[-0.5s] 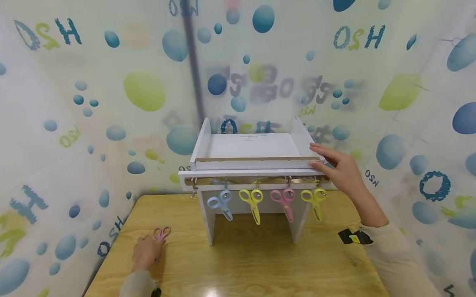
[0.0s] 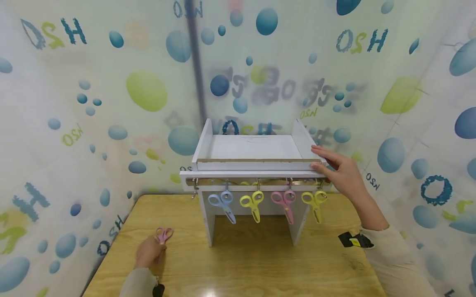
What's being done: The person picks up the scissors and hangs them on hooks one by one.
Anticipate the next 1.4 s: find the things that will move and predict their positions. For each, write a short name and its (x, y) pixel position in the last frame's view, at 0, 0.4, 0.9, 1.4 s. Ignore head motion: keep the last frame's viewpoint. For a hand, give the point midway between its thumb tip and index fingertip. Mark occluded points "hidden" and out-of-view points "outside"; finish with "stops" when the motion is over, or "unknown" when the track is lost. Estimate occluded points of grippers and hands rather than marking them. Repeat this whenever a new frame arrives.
light pink scissors: (162, 238) (161, 236) (158, 202) (178, 204)
left hand: (157, 248) (158, 238) (158, 207) (176, 210)

